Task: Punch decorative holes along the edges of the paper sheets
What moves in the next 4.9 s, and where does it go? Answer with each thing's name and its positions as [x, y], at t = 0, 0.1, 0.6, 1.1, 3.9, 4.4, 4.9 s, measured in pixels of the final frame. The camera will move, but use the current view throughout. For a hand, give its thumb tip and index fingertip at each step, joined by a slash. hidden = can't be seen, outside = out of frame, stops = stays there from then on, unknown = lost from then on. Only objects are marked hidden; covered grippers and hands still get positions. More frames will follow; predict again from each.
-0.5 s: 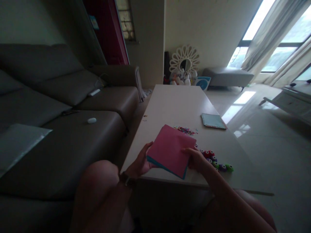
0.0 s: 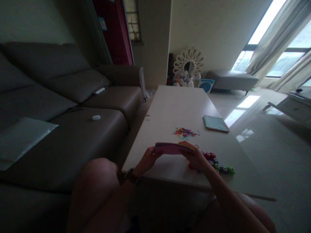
stack of colored paper: [173, 148] [172, 150] [172, 151] [171, 150] [171, 118] [155, 105] [161, 108]
pink paper sheet: [173, 150] [171, 151] [172, 151] [171, 150] [187, 158] [189, 161] [186, 158]
left hand: [133, 195]/[137, 193] [131, 190]/[136, 188] [171, 157]/[169, 152] [170, 155]/[167, 151] [167, 114]/[165, 112] [154, 106]/[152, 107] [159, 109]/[157, 107]
right hand: [180, 152]/[176, 149] [178, 152]/[176, 148] [179, 147]/[185, 142] [182, 144]/[183, 145] [197, 147]/[198, 150] [199, 150]/[199, 153] [196, 149]/[196, 153]

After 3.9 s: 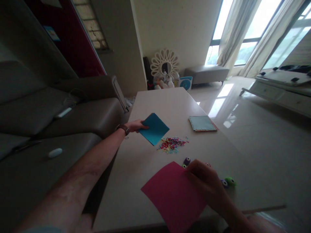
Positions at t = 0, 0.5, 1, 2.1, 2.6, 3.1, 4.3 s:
stack of colored paper: [154, 129] [133, 117] [140, 119] [157, 125] [149, 126] [140, 126] [140, 127]
pink paper sheet: [175, 195] [178, 200] [174, 193] [175, 196] [176, 198] [172, 200] [156, 197]
left hand: [148, 125]/[145, 124] [131, 119]/[130, 121] [138, 121]/[136, 119] [154, 127]/[152, 125] unknown
right hand: [186, 173]/[188, 176] [188, 176]/[190, 180] [184, 175]/[187, 180] [186, 176]/[187, 180] [186, 178]/[188, 182] [184, 183]/[184, 185] [205, 169]/[203, 168]

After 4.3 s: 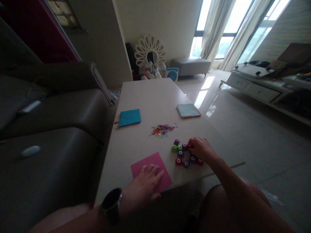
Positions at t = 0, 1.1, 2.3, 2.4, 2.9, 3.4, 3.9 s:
pink paper sheet: [151, 173] [149, 176] [148, 181] stops
red craft punch: [190, 146] [172, 146] [162, 158] stops
left hand: [157, 193]/[164, 172] [146, 161]/[151, 159] stops
right hand: [191, 146]/[190, 146] [172, 148]/[173, 142] [164, 160]/[160, 160] stops

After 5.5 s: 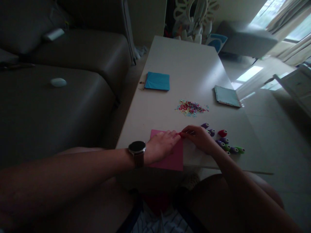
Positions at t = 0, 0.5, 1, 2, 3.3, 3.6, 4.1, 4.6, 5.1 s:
pink paper sheet: [167, 151] [167, 152] [167, 151] hidden [168, 152] [169, 154] [170, 150] [174, 155] [176, 154]
red craft punch: [182, 135] [182, 134] [183, 134] [184, 132] [185, 130] [188, 126] [187, 130] hidden hidden
right hand: [182, 134]/[182, 135] [182, 134]/[182, 136] [182, 134]/[182, 134] [184, 134]/[183, 133] [181, 133]/[182, 131] [185, 129]/[186, 126] [187, 132]/[185, 130] [185, 133]/[183, 134] [188, 132]/[185, 134]

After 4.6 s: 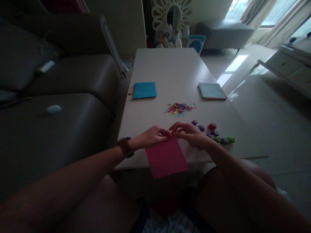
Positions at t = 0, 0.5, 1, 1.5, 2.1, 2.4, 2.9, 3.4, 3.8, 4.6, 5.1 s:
pink paper sheet: [166, 157] [168, 155] [170, 152] [170, 152] [169, 153] [168, 153] [170, 152] [157, 151] stops
red craft punch: hidden hidden hidden hidden hidden hidden hidden [178, 133] [178, 133] [178, 132] [183, 125]
left hand: [171, 139]/[173, 141] [173, 138]/[173, 139] [175, 136]/[172, 136] [176, 134]/[173, 132] [174, 133]/[173, 134] [174, 134]/[173, 136] [175, 133]/[172, 134] [167, 131]/[166, 128] [163, 130]/[164, 127] [155, 140]/[159, 135] [156, 140]/[160, 135]
right hand: [172, 134]/[172, 135] [175, 133]/[174, 135] [175, 131]/[174, 132] [174, 130]/[175, 131] [174, 132]/[174, 133] [174, 134]/[176, 134] [174, 129]/[175, 131] [187, 110]/[184, 109] [188, 115]/[185, 114] [180, 135]/[175, 134] [195, 119]/[192, 118]

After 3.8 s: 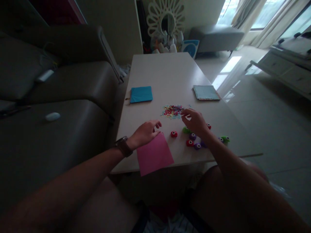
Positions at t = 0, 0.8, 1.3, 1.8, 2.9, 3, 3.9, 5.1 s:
pink paper sheet: [155, 153] [154, 154] [154, 154] [154, 156] [158, 154] [158, 154] [158, 156] [157, 161]
red craft punch: [174, 134] [174, 134] [179, 126] stops
purple craft punch: hidden hidden hidden [195, 133] [176, 136] [175, 136] [173, 139] [173, 143]
left hand: [160, 133]/[160, 129] [152, 142]/[156, 137] [153, 143]/[157, 137] [152, 142]/[158, 136] [161, 138]/[165, 137] [161, 138]/[165, 137] [162, 140]/[166, 138] [162, 151]/[164, 151]
right hand: [183, 117]/[180, 116] [175, 136]/[171, 135] [190, 120]/[187, 120] [196, 137]/[196, 138] [177, 136]/[179, 136] [177, 136]/[178, 136] [174, 139]/[174, 139] [172, 144]/[172, 145]

